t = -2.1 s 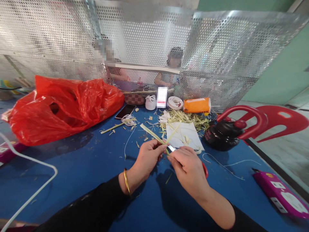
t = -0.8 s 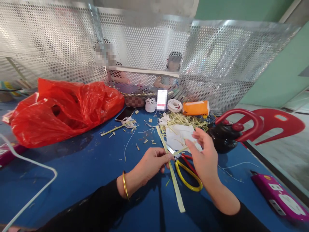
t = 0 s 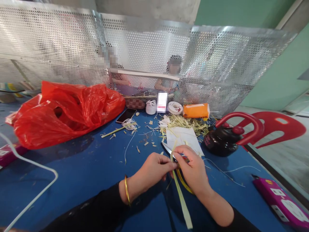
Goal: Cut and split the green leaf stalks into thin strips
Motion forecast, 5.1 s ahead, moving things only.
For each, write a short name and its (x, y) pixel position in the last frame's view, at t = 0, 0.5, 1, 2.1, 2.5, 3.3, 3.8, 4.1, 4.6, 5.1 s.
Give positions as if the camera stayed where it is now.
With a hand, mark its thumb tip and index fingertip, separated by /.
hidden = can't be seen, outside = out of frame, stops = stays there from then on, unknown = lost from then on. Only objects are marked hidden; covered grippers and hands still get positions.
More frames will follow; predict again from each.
crossed pale green leaf strips: (173, 166) (164, 147) (163, 149) (169, 155) (168, 147) (157, 144) (156, 143) (159, 147) (159, 148) (162, 156)
left hand: (177, 164)/(174, 176) (168, 147)/(168, 149) (167, 147)/(168, 149) (173, 154)/(171, 158) (172, 148)/(171, 151) (160, 139)/(161, 148) (157, 137)/(160, 147) (163, 144)/(163, 151) (162, 143)/(162, 152) (167, 157)/(165, 163)
right hand: (175, 153)/(174, 155) (170, 156)/(173, 167) (170, 158)/(172, 170) (173, 154)/(169, 160) (172, 148)/(167, 153) (164, 138)/(161, 141) (171, 132)/(169, 140) (164, 137)/(163, 143) (175, 133)/(176, 125) (163, 146)/(166, 153)

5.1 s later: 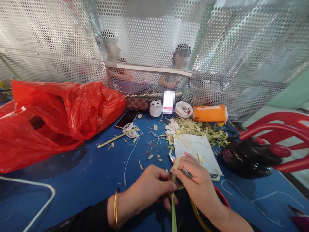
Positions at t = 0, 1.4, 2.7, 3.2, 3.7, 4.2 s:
crossed pale green leaf strips: (174, 185) (170, 170) (162, 159) (161, 157) (163, 160) (171, 171)
left hand: (182, 188)/(179, 196) (175, 170)/(172, 173) (167, 159)/(165, 159) (159, 149)/(164, 155) (166, 158)/(166, 159) (177, 171)/(177, 174)
right hand: (174, 169)/(178, 179) (180, 157)/(177, 164) (164, 186)/(171, 196) (181, 173)/(178, 163) (176, 166)/(173, 170) (179, 158)/(180, 166)

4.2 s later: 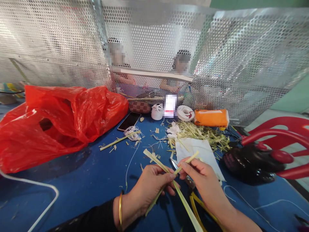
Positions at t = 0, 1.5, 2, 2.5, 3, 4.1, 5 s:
crossed pale green leaf strips: (172, 175) (173, 167) (177, 166) (176, 176) (167, 161) (175, 197) (172, 174)
left hand: (179, 174)/(179, 178) (174, 168)/(172, 161) (174, 173)/(174, 164) (172, 163)/(176, 168) (167, 159)/(168, 159) (182, 202)/(183, 216) (173, 174)/(181, 175)
right hand: (181, 162)/(182, 170) (175, 170)/(175, 169) (179, 163)/(185, 173) (177, 170)/(184, 180) (183, 167)/(181, 169) (180, 175)/(183, 184) (179, 177)/(173, 177)

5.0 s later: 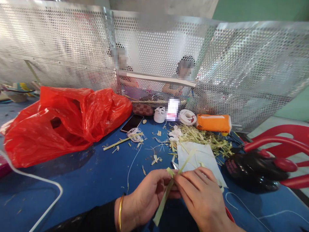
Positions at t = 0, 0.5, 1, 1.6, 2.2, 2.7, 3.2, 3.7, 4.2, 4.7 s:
crossed pale green leaf strips: (174, 177) (172, 175) (173, 175) (174, 175) (175, 175) (168, 171) (177, 179) (174, 171) (170, 166) (171, 168)
left hand: (175, 177)/(183, 178) (178, 174)/(181, 173) (180, 177)/(184, 178) (179, 174)/(184, 176) (182, 178)/(182, 175) (174, 169)/(174, 168) (182, 178)/(181, 192) (178, 173)/(175, 173) (174, 169)/(172, 170) (174, 170)/(173, 172)
right hand: (181, 180)/(175, 180) (175, 199)/(165, 186) (172, 199)/(166, 194) (180, 179)/(178, 184) (180, 174)/(180, 181) (177, 182)/(172, 188) (186, 175)/(181, 178) (178, 172)/(180, 180) (184, 182)/(177, 176) (185, 175)/(179, 175)

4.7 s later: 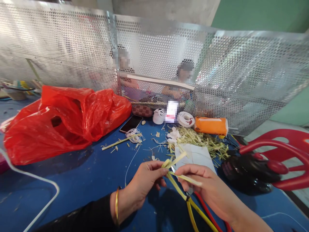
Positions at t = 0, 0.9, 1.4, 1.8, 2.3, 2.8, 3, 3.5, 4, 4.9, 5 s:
crossed pale green leaf strips: (168, 168) (172, 172) (176, 180) (176, 183) (177, 190) (174, 177) (174, 176) (168, 168) (169, 170) (168, 167) (168, 166)
left hand: (171, 170)/(170, 172) (172, 175)/(174, 175) (171, 185)/(180, 186) (173, 188)/(180, 193) (179, 198)/(176, 207) (179, 182)/(177, 188) (179, 179)/(177, 188) (172, 170)/(172, 175) (178, 176)/(178, 176) (175, 174)/(178, 174) (174, 172)/(176, 172)
right hand: (182, 175)/(175, 175) (177, 172)/(179, 180) (177, 173)/(184, 184) (187, 161)/(187, 174) (181, 171)/(176, 179) (178, 166)/(177, 174) (182, 163)/(178, 167) (161, 187)/(160, 194) (164, 185)/(164, 203) (163, 191)/(162, 207) (161, 196)/(160, 211)

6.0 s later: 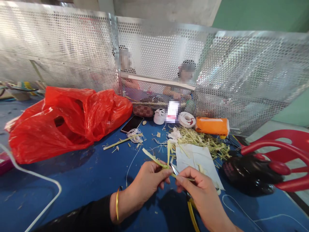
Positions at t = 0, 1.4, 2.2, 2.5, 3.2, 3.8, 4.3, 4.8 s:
crossed pale green leaf strips: (168, 169) (175, 190) (173, 187) (175, 192) (173, 172) (172, 176) (170, 171) (169, 172)
left hand: (176, 169)/(171, 178) (178, 196)/(173, 215) (178, 174)/(179, 194) (182, 189)/(183, 203) (183, 181)/(187, 181) (179, 176)/(180, 179) (176, 171)/(175, 173) (174, 174)/(170, 173)
right hand: (175, 176)/(178, 184) (175, 180)/(178, 189) (177, 170)/(176, 176) (177, 171)/(179, 180) (176, 199)/(164, 191) (177, 208)/(163, 204) (180, 200)/(167, 192) (178, 179)/(176, 187)

